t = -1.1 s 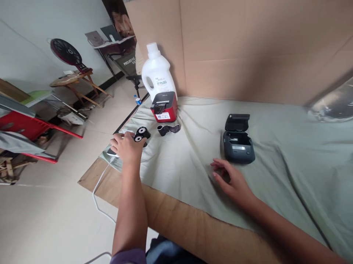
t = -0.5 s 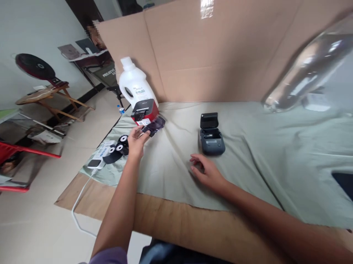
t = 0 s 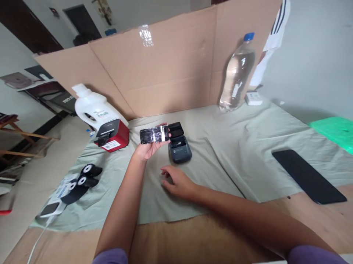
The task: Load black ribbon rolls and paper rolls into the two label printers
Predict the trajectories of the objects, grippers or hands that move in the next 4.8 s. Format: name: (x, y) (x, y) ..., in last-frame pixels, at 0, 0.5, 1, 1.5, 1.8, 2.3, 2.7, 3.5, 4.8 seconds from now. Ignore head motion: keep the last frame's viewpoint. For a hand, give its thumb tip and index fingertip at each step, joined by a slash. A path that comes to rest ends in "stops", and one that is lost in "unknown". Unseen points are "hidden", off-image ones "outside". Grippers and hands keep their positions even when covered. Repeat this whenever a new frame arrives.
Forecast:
crinkled black ribbon roll: (154, 134) (158, 132) (174, 137) (171, 127) (175, 135) (167, 148) (179, 138) (179, 141) hidden
left hand: (161, 131)/(165, 123) (168, 133)/(169, 123) (171, 139)/(172, 127) (171, 134)/(162, 131) (168, 129)/(170, 126) (155, 122)/(175, 139) (153, 121)/(169, 132) (172, 141)/(176, 141) (174, 142)/(179, 139)
right hand: (163, 183)/(159, 172) (164, 183)/(159, 172) (164, 182)/(159, 172) (164, 182)/(160, 172) (165, 181)/(160, 172) (178, 151)/(173, 142) (187, 139)/(177, 134) (184, 142)/(179, 139) (186, 141)/(183, 134)

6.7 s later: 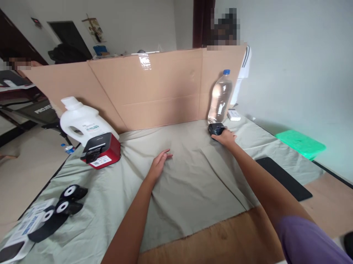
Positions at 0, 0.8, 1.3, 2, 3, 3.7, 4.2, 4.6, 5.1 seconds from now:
red and black label printer: (103, 150) (101, 148) (145, 135) (174, 158) (174, 158) (173, 159) stops
left hand: (167, 153)/(171, 150) (84, 156)/(83, 153) (127, 139)/(132, 138) (161, 173)/(160, 162) (159, 167)/(163, 164) stops

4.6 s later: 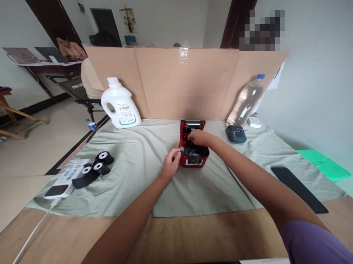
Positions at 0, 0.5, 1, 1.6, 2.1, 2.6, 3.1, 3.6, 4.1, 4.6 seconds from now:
black ribbon roll with crinkled tail: (191, 144) (190, 144) (176, 146) (163, 138) (165, 139) (162, 136) (161, 136) (152, 135) (123, 133) (135, 126)
left hand: (180, 152)/(183, 150) (180, 152)/(184, 150) (174, 139)/(178, 139) (164, 142)/(164, 133) (164, 148)/(162, 127) (165, 141)/(165, 132) (164, 141)/(164, 131) (155, 138)/(157, 135) (122, 136)/(124, 123) (130, 123)/(130, 127)
right hand: (194, 141)/(189, 142) (194, 146)/(189, 142) (182, 146)/(173, 140) (166, 138)/(163, 137) (168, 138)/(165, 137) (167, 136)/(162, 135) (164, 136)/(160, 134) (155, 134)/(157, 135) (128, 122)/(135, 134) (137, 120)/(138, 129)

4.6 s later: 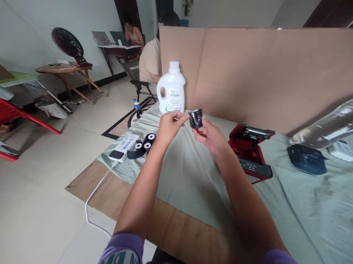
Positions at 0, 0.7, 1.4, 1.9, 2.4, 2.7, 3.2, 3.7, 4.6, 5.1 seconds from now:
black ribbon roll with crinkled tail: (195, 119) (194, 119) (164, 129) (166, 131) stops
left hand: (191, 114)/(187, 119) (197, 122)/(195, 117) (167, 133)/(163, 128) (167, 136)/(164, 129) (219, 147)/(220, 145) (216, 160)/(218, 156) (216, 161)/(215, 158) (217, 162)/(218, 159) (148, 149)/(140, 150) (152, 147)/(141, 149)
right hand: (200, 113)/(196, 123) (198, 116)/(195, 120) (190, 125)/(194, 126) (187, 127)/(190, 126) (300, 146)/(301, 138) (297, 183)/(295, 183) (281, 183)/(275, 183) (278, 184)/(273, 184) (275, 185)/(272, 184) (274, 184)/(272, 184)

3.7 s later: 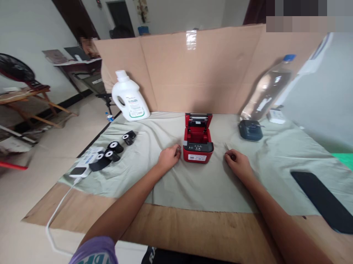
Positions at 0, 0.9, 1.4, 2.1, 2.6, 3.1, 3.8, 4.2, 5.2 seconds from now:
black ribbon roll with crinkled tail: (129, 137) (129, 137) (129, 137) (129, 137) (129, 137) (127, 138) (166, 126) (196, 131) (194, 134)
left hand: (179, 152)/(181, 149) (108, 157)/(101, 160) (112, 154)/(102, 159) (97, 157)/(98, 154) (99, 153)/(100, 151) (132, 137)/(124, 136) (167, 126)/(160, 109) (198, 130)/(194, 114) (193, 128)/(197, 123)
right hand: (227, 156)/(225, 157) (225, 157)/(225, 157) (225, 157)/(225, 157) (225, 157)/(225, 157) (225, 158)/(225, 157) (225, 157)/(225, 157) (229, 143)/(228, 144) (209, 116)/(204, 118) (189, 130)/(195, 125)

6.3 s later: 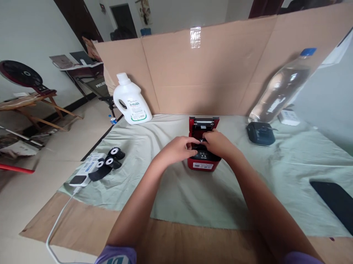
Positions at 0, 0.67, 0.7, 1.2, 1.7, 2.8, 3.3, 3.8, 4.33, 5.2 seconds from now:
black ribbon roll with white core: (115, 153) (115, 153) (115, 153) (115, 153) (115, 153) (115, 153) (119, 149) (147, 149) (164, 162) (178, 166)
left hand: (197, 151)/(202, 144) (200, 146)/(205, 147) (200, 146)/(205, 147) (203, 148)/(208, 151) (192, 145)/(189, 128) (115, 151)/(113, 151) (121, 151)/(117, 149) (140, 150)/(138, 145) (160, 155)/(164, 151) (171, 168)/(173, 164)
right hand: (204, 142)/(205, 142) (217, 118)/(217, 122) (217, 117)/(218, 121) (217, 143)/(215, 131) (215, 146)/(213, 132) (217, 144)/(214, 134) (218, 144)/(215, 135) (218, 143)/(216, 134) (177, 181)/(174, 179) (178, 182)/(179, 168)

